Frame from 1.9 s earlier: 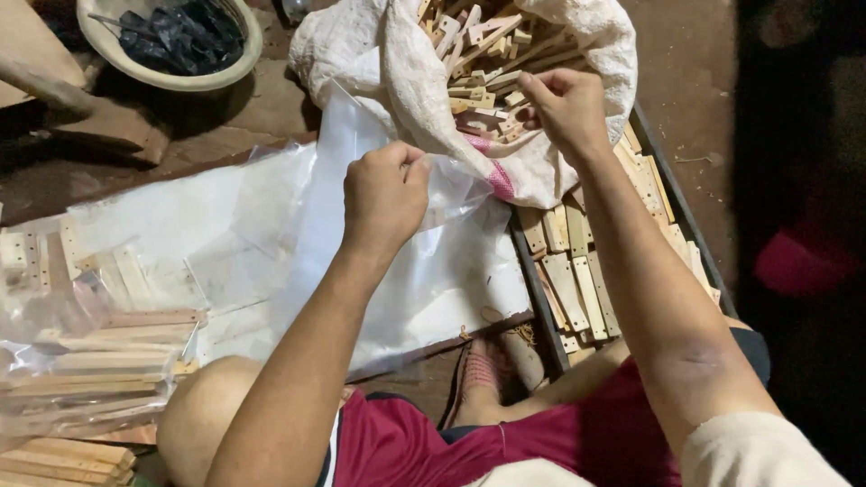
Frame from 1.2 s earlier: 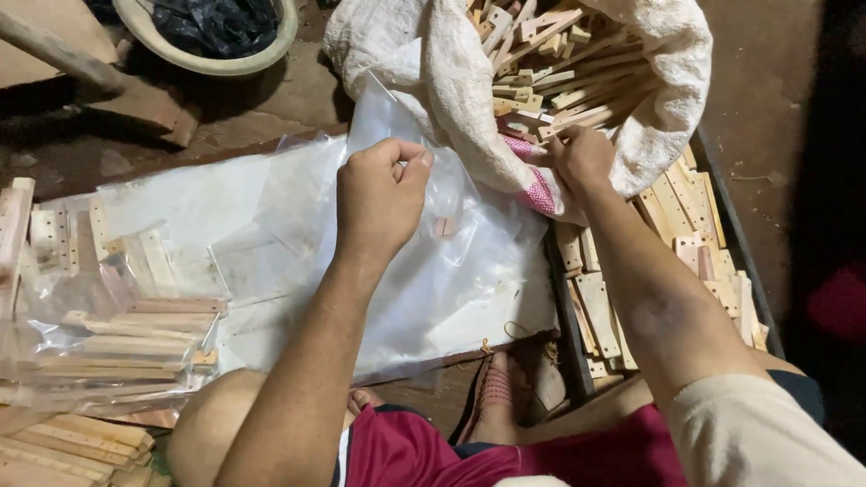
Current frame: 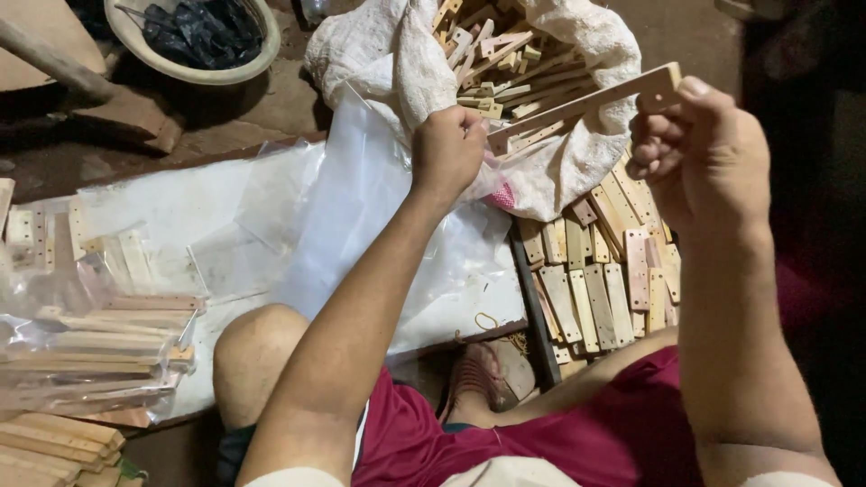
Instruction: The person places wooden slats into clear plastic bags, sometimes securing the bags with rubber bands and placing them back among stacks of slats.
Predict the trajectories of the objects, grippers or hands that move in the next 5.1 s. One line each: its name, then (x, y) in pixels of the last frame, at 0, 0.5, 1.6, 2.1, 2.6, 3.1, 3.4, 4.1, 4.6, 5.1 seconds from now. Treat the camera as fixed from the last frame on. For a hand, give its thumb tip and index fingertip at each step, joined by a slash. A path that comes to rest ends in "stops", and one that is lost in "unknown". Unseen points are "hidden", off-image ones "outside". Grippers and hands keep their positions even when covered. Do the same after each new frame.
clear plastic bag: (476, 187) (478, 174) (484, 149) (478, 155) (471, 162) (476, 161) (471, 160) (488, 104) (474, 123) (474, 223)
left hand: (481, 127)/(483, 140) (484, 132)/(490, 128) (471, 125)/(476, 122) (469, 125)/(472, 124) (466, 120)/(470, 119) (472, 134)/(473, 136) (464, 125)/(468, 121) (384, 113)/(355, 128) (361, 131)/(369, 144) (472, 229)/(468, 218)
right hand: (690, 85)/(672, 104) (486, 163)/(497, 182) (520, 125)/(521, 117) (560, 95)/(568, 83) (535, 108)/(551, 89) (482, 174)/(490, 170) (492, 140)/(491, 122) (534, 81)/(530, 83) (533, 109)/(537, 87) (518, 160)/(506, 190)

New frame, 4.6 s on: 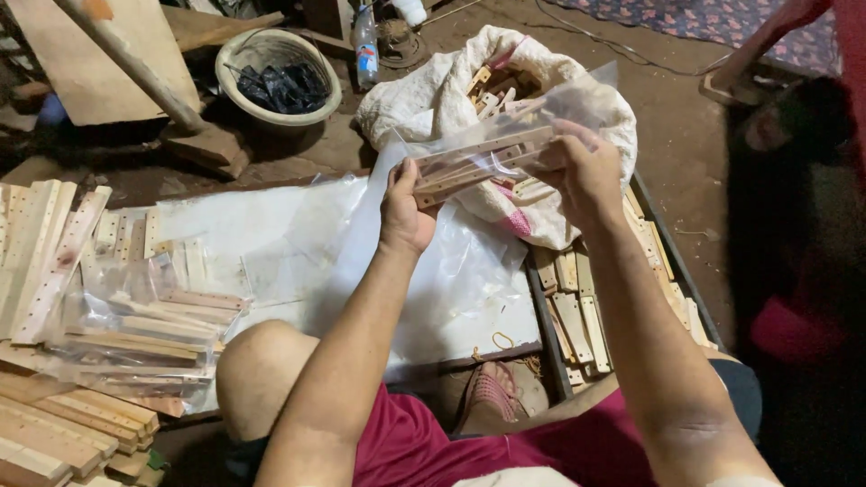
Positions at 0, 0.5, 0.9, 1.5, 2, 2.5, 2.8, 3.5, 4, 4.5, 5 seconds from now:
clear plastic bag: (501, 149) (495, 232) (493, 237) (456, 211) (441, 183) (463, 170) (473, 159) (478, 157) (442, 167) (465, 170) (472, 183)
left hand: (407, 152)/(411, 163) (494, 237)/(492, 230) (500, 236)/(489, 223) (467, 201)/(453, 196) (466, 179)/(449, 166) (455, 189)/(456, 196) (461, 201)/(459, 208) (451, 190)/(454, 190) (470, 188)/(448, 170) (469, 212)/(465, 189) (465, 222)/(449, 177)
right hand: (550, 138)/(554, 123) (536, 180)/(526, 206) (514, 181)/(515, 207) (461, 255)/(470, 204) (466, 251)/(465, 246) (462, 245)/(470, 235) (467, 236)/(476, 219) (467, 241)/(473, 221) (451, 269)/(455, 263) (540, 100)/(541, 92) (514, 197)/(529, 193)

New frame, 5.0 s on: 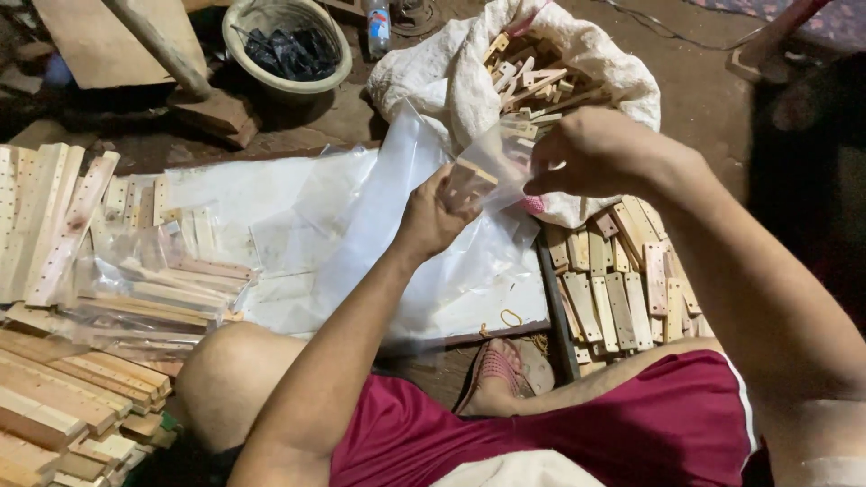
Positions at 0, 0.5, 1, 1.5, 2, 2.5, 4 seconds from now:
clear plastic bag: (487, 169) (464, 177) (384, 153) (177, 240) (138, 265) (207, 266) (207, 266)
left hand: (477, 210)/(462, 165) (475, 195)/(464, 170) (419, 186)/(414, 183) (240, 246)/(232, 251) (208, 269)/(197, 272) (284, 208)/(282, 207) (480, 180)/(477, 159)
right hand: (529, 185)/(545, 182) (610, 20)/outside (400, 237)/(420, 229) (237, 292)/(264, 275) (243, 290)/(227, 279) (360, 227)/(359, 207) (513, 171)/(496, 179)

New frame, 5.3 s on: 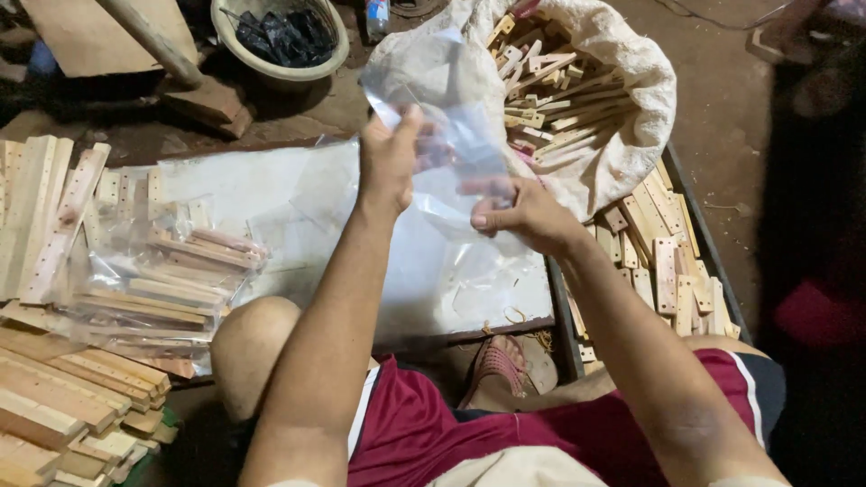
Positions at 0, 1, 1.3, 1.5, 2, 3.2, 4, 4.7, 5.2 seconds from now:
clear plastic bag: (440, 129) (497, 210) (498, 227) (504, 229) (510, 232) (521, 215) stops
short wooden slat with holes: hidden hidden hidden hidden (577, 235) (534, 204) hidden hidden hidden
short wooden slat with holes: hidden hidden hidden hidden hidden hidden (581, 275) (576, 185) hidden
left hand: (415, 104)/(417, 110) (513, 173)/(499, 179) (484, 179)/(482, 182) (490, 183)/(496, 185) (505, 179)/(503, 182) (519, 172)/(517, 179) (519, 174)/(518, 180) stops
right hand: (470, 226)/(463, 188) (500, 181)/(517, 209) (515, 187)/(534, 208) (519, 188)/(526, 184) (560, 242)/(572, 240) (534, 214)/(562, 194) (574, 286)/(593, 294) (600, 171)/(598, 169) (525, 214)/(539, 224)

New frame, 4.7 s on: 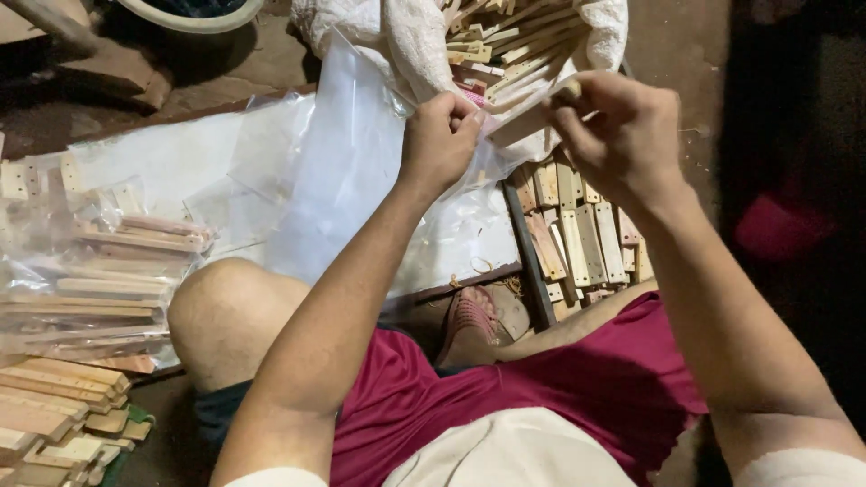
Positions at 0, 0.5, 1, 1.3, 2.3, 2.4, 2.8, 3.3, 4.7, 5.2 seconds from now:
clear plastic bag: (480, 162) (476, 160) (475, 164) (471, 160) (465, 67) (464, 67) (481, 68) (482, 72) (468, 62) (471, 70)
long notched wooden slat: hidden hidden hidden hidden (515, 71) (516, 71) (521, 14) (507, 38) hidden hidden
long notched reddish wooden slat: hidden hidden hidden hidden hidden hidden hidden hidden (528, 69) (542, 6)
left hand: (475, 120)/(476, 129) (474, 122)/(474, 123) (482, 150)/(464, 125) (457, 139)/(456, 137) (438, 44)/(440, 53) (440, 43)/(442, 51) (457, 40)/(460, 50) (461, 43)/(464, 52) (445, 32)/(449, 41) (450, 39)/(451, 55)
right hand: (551, 103)/(549, 101) (482, 162)/(498, 171) (484, 115)/(493, 139) (473, 130)/(475, 133) (485, 74)/(499, 79) (489, 75)/(494, 81) outside outside/(535, 10) (559, 38)/(561, 44) outside

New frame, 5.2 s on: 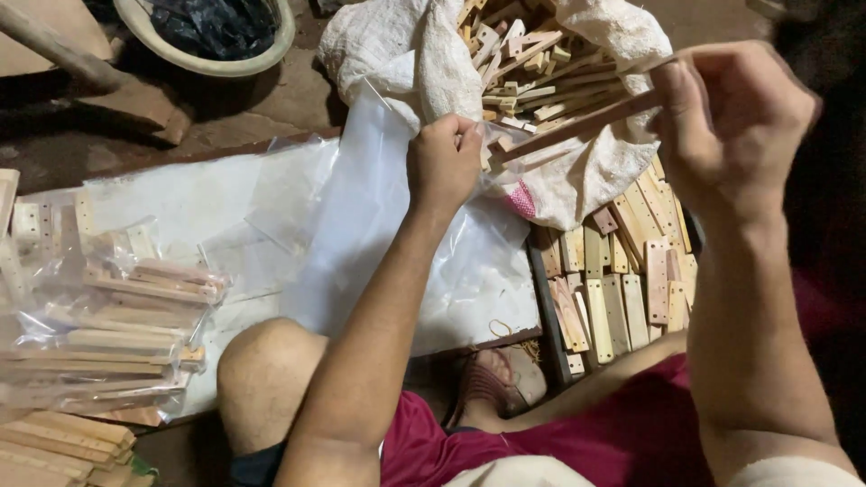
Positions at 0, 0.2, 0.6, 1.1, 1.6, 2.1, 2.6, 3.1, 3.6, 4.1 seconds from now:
clear plastic bag: (495, 162) (492, 171) (481, 175) (484, 168) (493, 170) (497, 116) (448, 94) (441, 216) (393, 212) (443, 212)
long notched reddish wooden slat: (579, 126) (507, 156) hidden hidden hidden hidden hidden hidden hidden hidden
left hand: (475, 131)/(475, 145) (478, 134)/(480, 139) (477, 138)/(481, 141) (480, 142)/(481, 143) (480, 143)/(481, 147) (516, 212)/(462, 90) (458, 155)/(463, 124) (439, 250)/(441, 225) (433, 231)/(430, 212) (442, 235)/(439, 234)
right hand: (661, 62)/(672, 71) (533, 122)/(537, 125) (482, 154)/(498, 153) (471, 165)/(489, 162) (503, 139)/(536, 107) (545, 37)/(541, 58) (465, 215)/(483, 138) (434, 322)/(450, 286) (454, 274)/(449, 257) (514, 210)/(460, 195)

